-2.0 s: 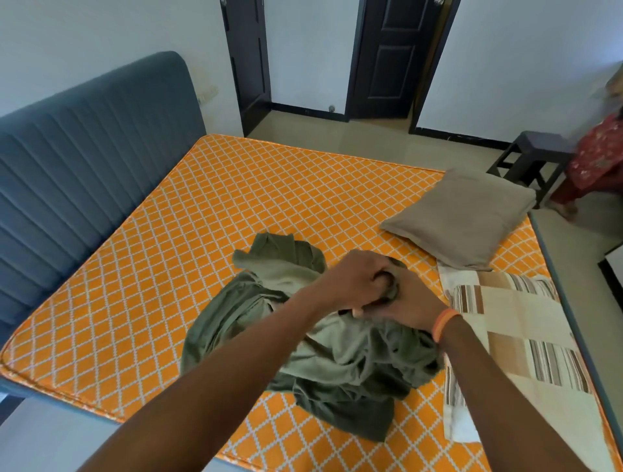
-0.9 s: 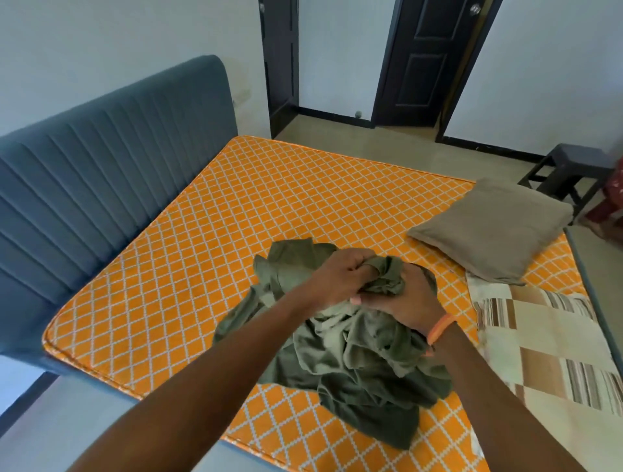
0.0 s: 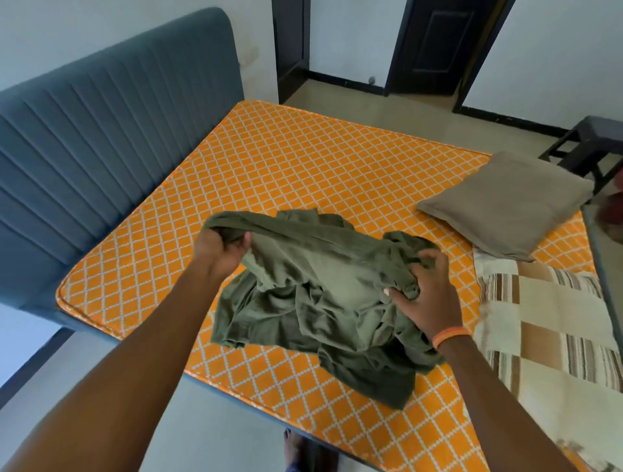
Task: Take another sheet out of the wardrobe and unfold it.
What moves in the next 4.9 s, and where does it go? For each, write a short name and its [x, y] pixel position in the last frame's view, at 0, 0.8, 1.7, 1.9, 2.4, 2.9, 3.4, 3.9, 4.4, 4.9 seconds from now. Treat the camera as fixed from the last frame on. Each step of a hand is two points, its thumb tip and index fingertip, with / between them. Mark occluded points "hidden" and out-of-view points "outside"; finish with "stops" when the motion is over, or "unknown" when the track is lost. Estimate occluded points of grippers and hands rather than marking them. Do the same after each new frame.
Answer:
olive green bed sheet: [326, 302] [335, 329] [338, 316] [338, 316] [338, 316] [328, 303] [335, 292] [354, 307] [340, 311] [305, 268]
left hand: [225, 225]/[234, 217] [193, 437]/[202, 428] [221, 444]/[220, 450] [206, 411]/[205, 421] [214, 318]/[217, 324] [233, 300]/[236, 299] [265, 231]/[274, 248] [293, 264]/[293, 268] [278, 277]/[286, 252] [250, 199]/[250, 205]
right hand: [388, 291]/[405, 275] outside [324, 465]/[329, 470] [282, 414]/[288, 417] [237, 305]/[242, 308] [260, 271]/[271, 262] [282, 258]/[274, 254] [289, 269]/[300, 259] [314, 212]/[315, 217] [290, 161]/[294, 161]

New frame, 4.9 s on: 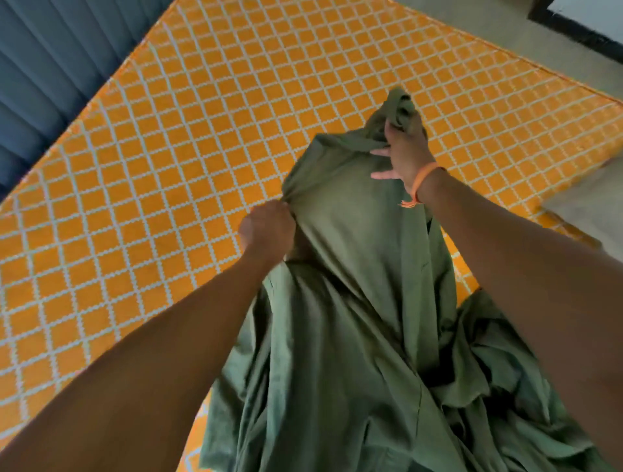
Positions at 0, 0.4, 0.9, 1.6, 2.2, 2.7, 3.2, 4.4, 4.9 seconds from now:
olive green bed sheet: [375, 326] [385, 345] [370, 367] [358, 371] [330, 360] [320, 341] [286, 296] [285, 315] [263, 190]
left hand: [283, 202]/[279, 208] [319, 241]/[325, 242] [306, 390]/[280, 385] [179, 397]/[184, 401] [184, 375]/[166, 348] [194, 330]/[197, 325] [60, 297]/[67, 295] [126, 347]/[127, 341] [96, 137]/[70, 109]
right hand: [386, 120]/[389, 116] [330, 190]/[335, 192] [356, 227]/[362, 218] [330, 238]/[319, 245] [291, 280]/[283, 245] [276, 239]/[266, 232] [311, 136]/[328, 114] [228, 279]/[230, 271] [161, 54]/[169, 28]

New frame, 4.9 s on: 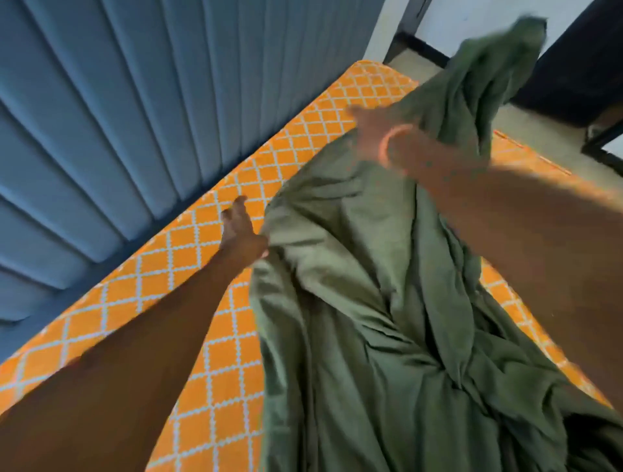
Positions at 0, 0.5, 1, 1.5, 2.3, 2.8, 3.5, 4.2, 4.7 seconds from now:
olive green bed sheet: [399, 307] [419, 330] [398, 371] [337, 377] [330, 400] [318, 399] [285, 420] [286, 375] [267, 350]
left hand: [267, 233]/[246, 200] outside outside outside outside outside outside outside outside
right hand: [348, 168]/[358, 146] outside outside outside outside outside outside outside outside

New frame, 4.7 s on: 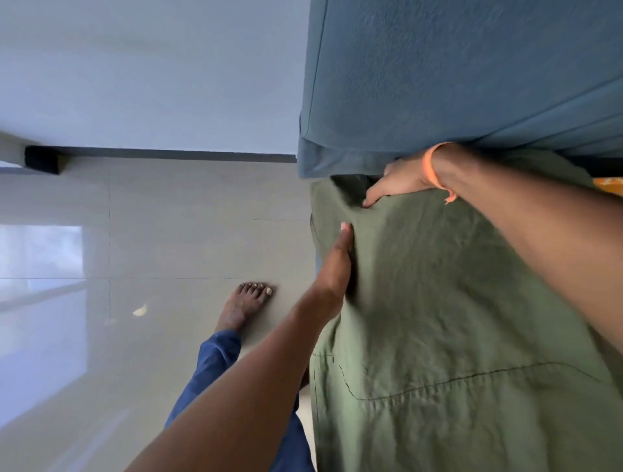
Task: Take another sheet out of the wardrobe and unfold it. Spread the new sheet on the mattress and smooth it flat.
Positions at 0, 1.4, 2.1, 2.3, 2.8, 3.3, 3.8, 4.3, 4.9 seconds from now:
olive green bed sheet: [458, 316] outside stops
left hand: [344, 220]/[363, 230] outside unknown
right hand: [362, 205]/[392, 204] outside unknown

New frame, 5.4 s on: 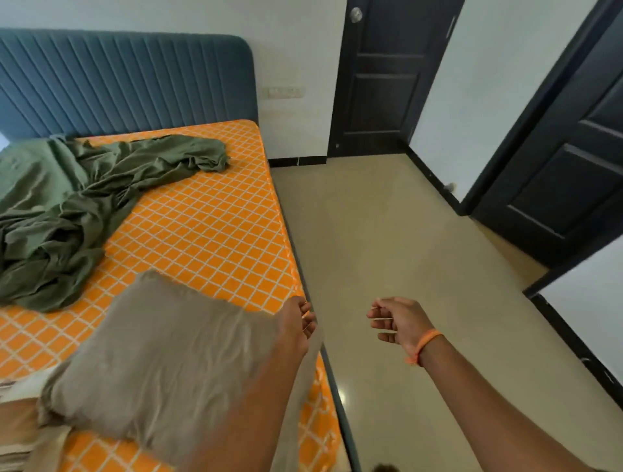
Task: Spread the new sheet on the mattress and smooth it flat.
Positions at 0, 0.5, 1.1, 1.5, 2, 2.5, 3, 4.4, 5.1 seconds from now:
olive green bed sheet: [73, 200] [73, 200] [73, 200] [73, 200] [73, 200] [144, 140] [160, 142] [221, 127] [240, 134]
left hand: [306, 303]/[305, 303] [373, 217]/[376, 215] [325, 158]/[327, 155] [279, 127]/[280, 128] [231, 131]/[224, 136] [228, 150]/[215, 153] [248, 137]/[249, 141] [255, 142]/[260, 149] [288, 134]/[285, 137]
right hand: [378, 302]/[373, 306] [411, 202]/[410, 204] [350, 136]/[350, 137] [291, 104]/[291, 107] [225, 127]/[229, 129] [208, 142]/[209, 146] [236, 136]/[237, 138] [256, 114]/[257, 122] [265, 112]/[267, 124]

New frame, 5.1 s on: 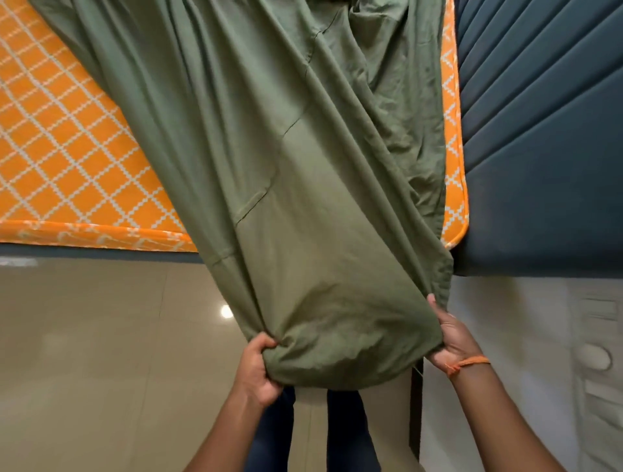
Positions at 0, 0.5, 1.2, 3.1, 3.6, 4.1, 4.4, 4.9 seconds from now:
olive green bed sheet: [292, 175] [286, 210] [308, 190] [335, 185] [333, 183] [329, 181] [319, 179] [317, 200]
left hand: [282, 347]/[296, 335] [263, 375]/[267, 403] [360, 303]/[360, 314] [366, 250]/[379, 249] unknown
right hand: [422, 290]/[408, 293] [457, 307]/[451, 313] [468, 316]/[465, 326] unknown

